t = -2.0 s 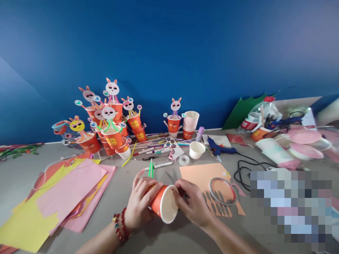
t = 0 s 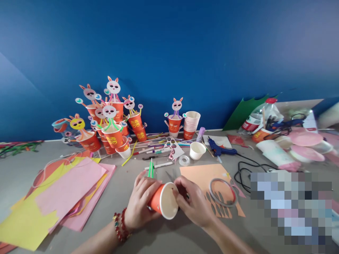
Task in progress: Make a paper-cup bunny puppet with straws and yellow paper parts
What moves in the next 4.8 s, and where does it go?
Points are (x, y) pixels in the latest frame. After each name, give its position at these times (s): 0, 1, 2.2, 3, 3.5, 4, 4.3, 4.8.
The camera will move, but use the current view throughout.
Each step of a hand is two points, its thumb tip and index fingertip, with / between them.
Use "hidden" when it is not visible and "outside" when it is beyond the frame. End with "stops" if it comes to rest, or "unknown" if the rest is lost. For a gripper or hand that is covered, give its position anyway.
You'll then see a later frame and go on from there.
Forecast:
orange paper cup: (165, 200) (166, 200) (157, 188) (138, 168) (139, 176) (140, 164) (130, 169) (129, 168)
bundle of green and white straws: (151, 171) (146, 171) hidden (130, 205) (108, 243) (155, 218) (167, 240) (186, 231)
left hand: (166, 206)/(163, 184) (163, 204)/(164, 183) (158, 196)/(153, 174) (139, 169)/(141, 163) (138, 181)/(147, 172) (143, 169)/(137, 157) (136, 173)/(130, 163) (134, 192)/(131, 177)
right hand: (174, 191)/(176, 193) (172, 187)/(176, 193) (176, 185)/(173, 181) (154, 180)/(155, 173) (150, 178)/(153, 175) (168, 177)/(171, 178) (164, 188)/(166, 184) (160, 190)/(161, 172)

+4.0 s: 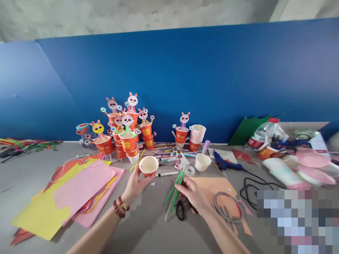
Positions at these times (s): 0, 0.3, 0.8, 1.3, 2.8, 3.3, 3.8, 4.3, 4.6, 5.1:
orange paper cup: (149, 168) (139, 172) stops
bundle of green and white straws: (175, 193) (184, 200) (192, 200) (165, 201) (155, 211) stops
white card scrap with round holes: (180, 158) (180, 158) (180, 158) (180, 158) (176, 151) (180, 163) (179, 191) (178, 171) (162, 149) (164, 160)
left hand: (151, 174)/(146, 161) (145, 177)/(139, 167) (143, 194)/(140, 179) (147, 202)/(149, 196) (178, 160)/(176, 162) (175, 172)/(174, 170) (170, 174)/(171, 172) (171, 179)/(169, 177) (163, 162)/(160, 160) (172, 173)/(171, 168)
right hand: (175, 183)/(177, 185) (170, 193)/(172, 190) (166, 195)/(168, 179) (171, 189)/(169, 186) (180, 183)/(179, 180) (189, 174)/(186, 175) (185, 180)/(181, 180) (181, 179)/(185, 188) (183, 175)/(182, 175) (190, 173)/(187, 172)

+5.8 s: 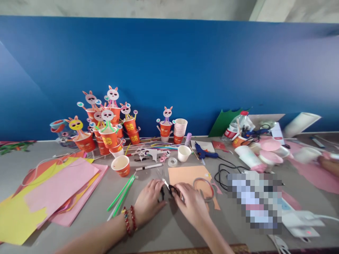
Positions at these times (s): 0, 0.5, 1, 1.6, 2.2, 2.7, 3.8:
black-handled scissors: (167, 186) (177, 190) (184, 188) stops
left hand: (164, 201)/(166, 185) (178, 213)/(178, 187) (156, 197)/(152, 175) (159, 247)/(170, 200) outside/(107, 246) (48, 251)/(64, 233) (69, 189)/(70, 191)
right hand: (177, 191)/(175, 191) (184, 195)/(177, 188) (194, 191)/(187, 187) (181, 204)/(175, 196) outside/(131, 212) outside/(104, 248) (155, 220)/(151, 226)

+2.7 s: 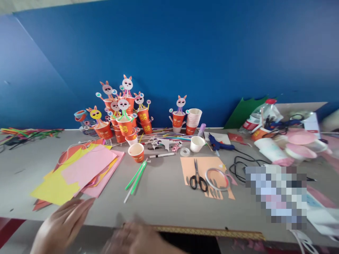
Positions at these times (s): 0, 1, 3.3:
pink paper sheet: (90, 166) (93, 164) (170, 189)
left hand: (86, 213)/(97, 201) (96, 169)/(96, 171) (153, 193)/(155, 183)
right hand: (133, 245)/(128, 217) (171, 202)/(167, 206) (189, 192)/(187, 197)

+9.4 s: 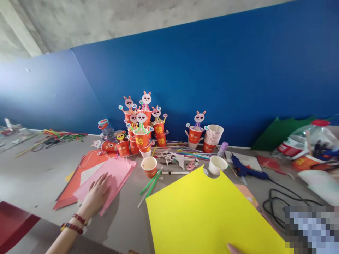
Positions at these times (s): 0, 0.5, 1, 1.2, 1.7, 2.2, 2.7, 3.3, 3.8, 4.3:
yellow paper sheet: hidden (187, 225) (147, 229) (153, 228) (166, 231) (163, 227) (164, 236) stops
short white paper cup: (217, 166) (217, 166) (217, 166) (217, 166) (217, 166) (217, 166) (217, 166) (214, 166) (186, 188) (174, 188)
left hand: (110, 185)/(112, 176) (149, 205)/(152, 195) (120, 206)/(122, 203) (131, 205)/(137, 203) (158, 211)/(162, 197) (177, 245)/(184, 209) (190, 241)/(192, 211) (189, 241)/(193, 212) (177, 199)/(174, 177) (175, 198)/(173, 173)

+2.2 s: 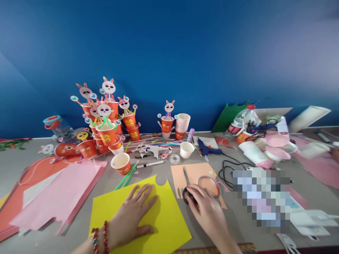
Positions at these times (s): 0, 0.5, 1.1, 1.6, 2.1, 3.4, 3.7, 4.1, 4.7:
yellow paper sheet: (139, 220) (141, 228) stops
short white paper cup: (186, 150) (186, 150) (183, 152) (159, 178) (148, 180) (152, 181) stops
left hand: (153, 232)/(159, 197) (164, 224)/(166, 196) (164, 224)/(166, 197) (150, 191)/(147, 170) (149, 189)/(146, 166) (154, 189)/(151, 169) (154, 190)/(150, 166) (146, 189)/(147, 166) (139, 179)/(140, 161)
right hand: (192, 196)/(187, 191) (178, 164)/(173, 160) (180, 154)/(183, 140) (156, 186)/(158, 160) (168, 187)/(162, 172) (169, 180)/(163, 164) (148, 191)/(145, 164) (153, 185)/(146, 164) (153, 185)/(148, 167)

